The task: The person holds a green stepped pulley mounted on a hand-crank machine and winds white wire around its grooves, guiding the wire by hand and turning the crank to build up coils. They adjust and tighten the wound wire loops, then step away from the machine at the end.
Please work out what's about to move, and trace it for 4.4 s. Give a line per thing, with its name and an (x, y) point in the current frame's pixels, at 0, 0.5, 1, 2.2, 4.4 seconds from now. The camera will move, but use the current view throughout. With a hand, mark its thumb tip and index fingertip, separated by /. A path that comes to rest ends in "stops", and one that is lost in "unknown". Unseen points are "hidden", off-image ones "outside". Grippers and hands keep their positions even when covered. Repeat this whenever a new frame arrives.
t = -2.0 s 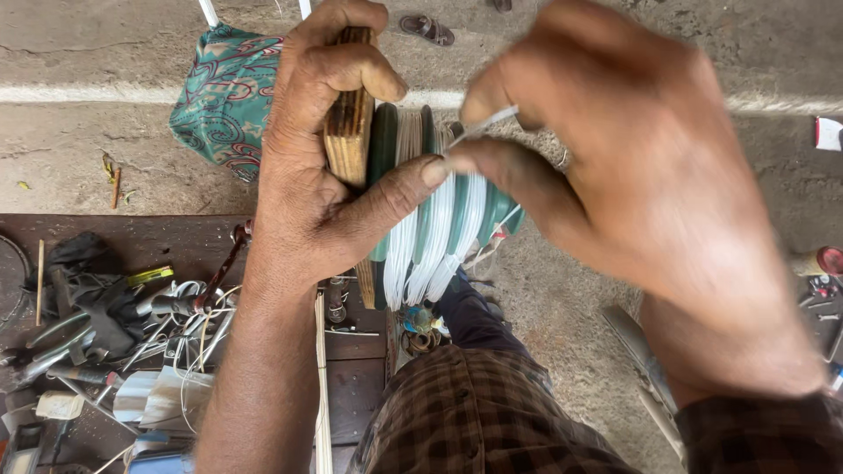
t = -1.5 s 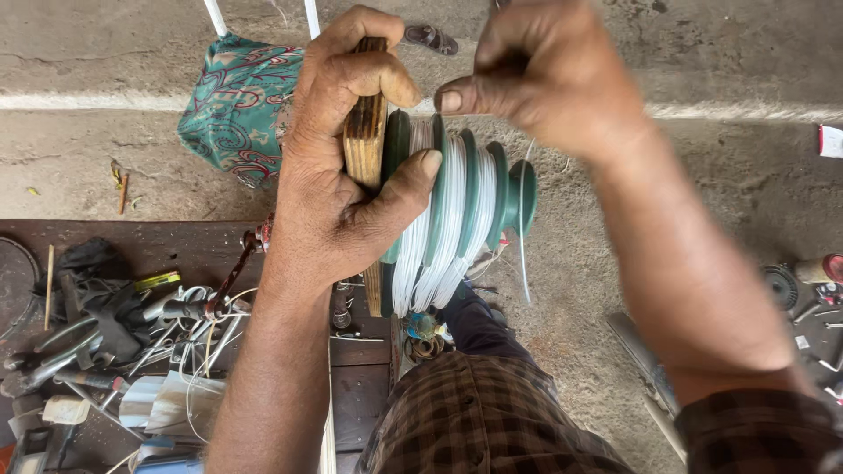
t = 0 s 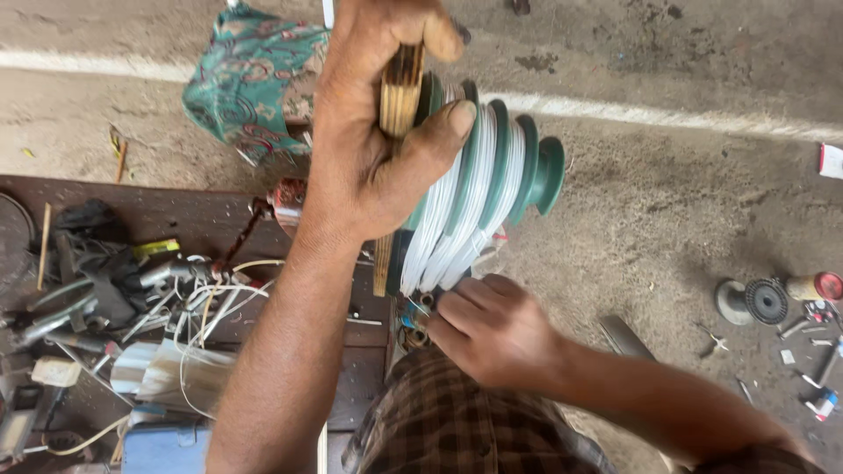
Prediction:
white wire strand: (416, 304) (515, 250) (418, 313) (438, 301) hidden
left hand: (463, 113)/(440, 65) (411, 95)/(450, 57) (415, 90)/(442, 57) (429, 88)/(442, 65) (406, 99)/(436, 60)
right hand: (438, 320)/(437, 309) (446, 120)/(451, 123) (428, 314)/(451, 333) (433, 301)/(453, 306) (410, 274)/(411, 277)

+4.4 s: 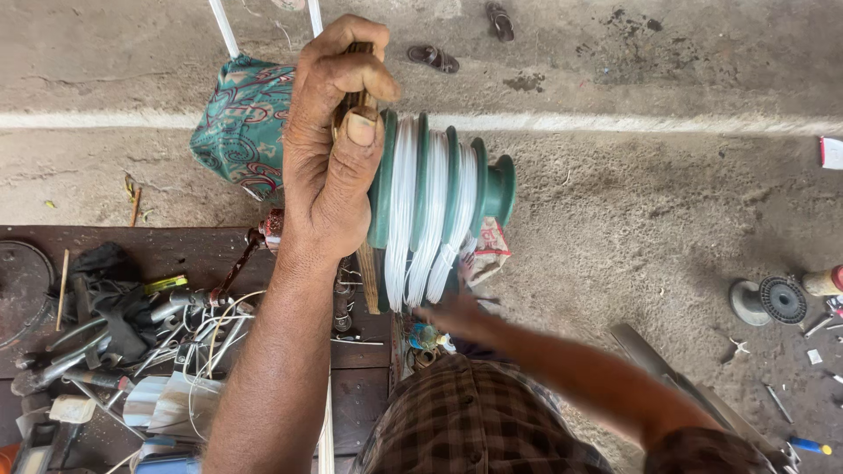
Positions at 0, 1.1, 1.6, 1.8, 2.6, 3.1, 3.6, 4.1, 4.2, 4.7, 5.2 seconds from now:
green stepped pulley with wire coils on wooden board: (424, 198) (426, 194) (423, 199) (428, 193) (422, 192) (423, 186) (430, 193) (430, 210) (422, 227) (420, 213) (418, 210)
white wire strand: hidden (405, 330) hidden hidden hidden (404, 322) (406, 138) (500, 177) (488, 178) (498, 168) (498, 179)
left hand: (363, 132)/(394, 95) (369, 129)/(397, 102) (370, 124)/(396, 95) (371, 130)/(400, 98) (368, 128)/(399, 104) (371, 136)/(389, 100) (410, 159)/(383, 114) (397, 163)/(373, 126) (387, 183)/(360, 151) (378, 190)/(329, 132) (376, 185)/(322, 122)
right hand: (409, 294)/(411, 296) (413, 345)/(424, 345) (432, 147)/(436, 137) (416, 294)/(411, 288) (412, 192)/(425, 199) (412, 327)/(448, 338) (412, 137)/(419, 148) (443, 185)/(441, 197) (445, 193)/(443, 203) (464, 186)/(462, 198) (461, 201)/(458, 210)

